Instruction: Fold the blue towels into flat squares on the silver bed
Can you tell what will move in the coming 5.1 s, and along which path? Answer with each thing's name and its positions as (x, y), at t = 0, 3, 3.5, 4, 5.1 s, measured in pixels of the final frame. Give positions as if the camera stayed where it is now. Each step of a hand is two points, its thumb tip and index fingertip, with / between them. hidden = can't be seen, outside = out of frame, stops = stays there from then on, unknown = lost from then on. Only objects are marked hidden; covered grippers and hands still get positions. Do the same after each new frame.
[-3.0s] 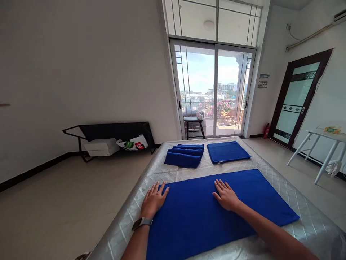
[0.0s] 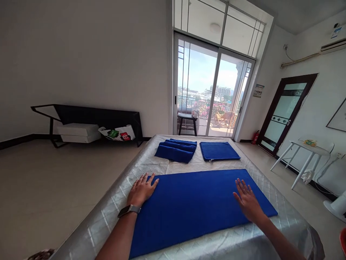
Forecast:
blue towel: (201, 204) (200, 199) (202, 195) (202, 192) (190, 202)
right hand: (228, 194)/(228, 181) (273, 209)/(272, 210) (270, 208)/(265, 204) (250, 206)/(246, 204) (234, 165)/(231, 164)

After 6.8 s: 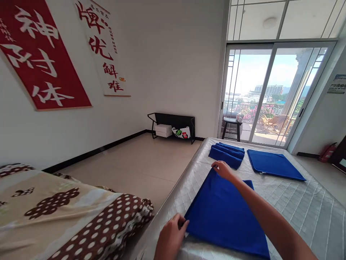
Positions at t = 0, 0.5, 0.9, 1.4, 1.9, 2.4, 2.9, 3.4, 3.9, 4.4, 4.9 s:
blue towel: (227, 211) (257, 221) outside outside hidden outside outside (288, 229) (270, 221) (266, 223) (268, 223)
left hand: (185, 221)/(184, 226) (223, 207)/(214, 198) (273, 200)/(243, 191) (311, 254)/(273, 235) outside outside unknown
right hand: (214, 167)/(210, 167) (294, 173)/(283, 171) outside unknown

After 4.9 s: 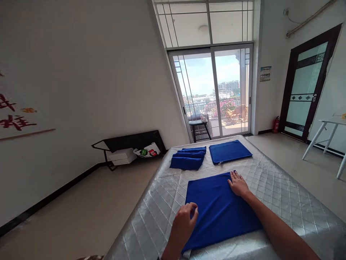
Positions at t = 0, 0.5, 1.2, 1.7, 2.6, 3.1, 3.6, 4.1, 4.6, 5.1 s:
left hand: (196, 208)/(199, 211) (217, 184)/(216, 177) (197, 185)/(193, 179) (211, 190)/(207, 181) (197, 188)/(191, 181) (197, 187)/(189, 181) (234, 180)/(233, 174) (193, 191)/(188, 185) (194, 191)/(191, 183) (235, 200)/(232, 188)
right hand: (228, 179)/(230, 172) (228, 180)/(229, 172) (228, 179)/(230, 172) (228, 180)/(229, 172) (228, 181)/(230, 172) (229, 179)/(231, 171) (231, 181)/(231, 172) (230, 178)/(232, 171) (231, 179)/(233, 172) (237, 199)/(237, 188)

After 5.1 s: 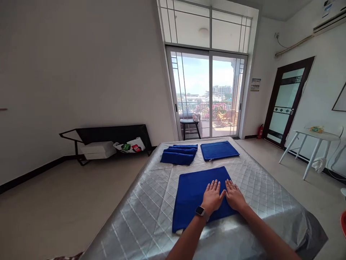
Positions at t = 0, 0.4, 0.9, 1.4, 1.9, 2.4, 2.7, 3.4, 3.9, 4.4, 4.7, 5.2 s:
left hand: (223, 191)/(220, 181) (194, 201)/(191, 192) (180, 210)/(180, 200) (217, 199)/(211, 188) (188, 204)/(180, 195) (179, 216)/(182, 204) (181, 216)/(183, 203) (176, 221)/(180, 206) (207, 187)/(206, 181) (198, 180)/(197, 174) (188, 180)/(182, 175) (190, 179)/(184, 174)
right hand: (224, 190)/(224, 181) (224, 189)/(223, 180) (227, 197)/(227, 187) (226, 199)/(226, 188) (226, 199)/(226, 188) (227, 200)/(227, 189) (224, 185)/(225, 176) (218, 174)/(221, 168) stops

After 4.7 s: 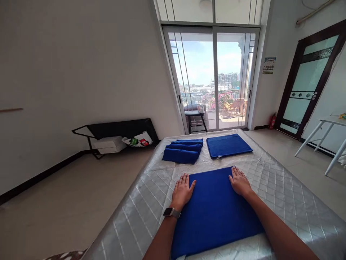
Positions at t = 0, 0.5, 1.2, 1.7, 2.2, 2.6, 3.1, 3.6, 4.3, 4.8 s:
left hand: (192, 182)/(187, 176) (195, 181)/(188, 175) (193, 184)/(188, 175) (189, 182)/(184, 175) (229, 180)/(225, 173) (193, 186)/(189, 178) (197, 185)/(190, 177) (197, 184)/(190, 177) (196, 184)/(188, 177) (235, 192)/(230, 178)

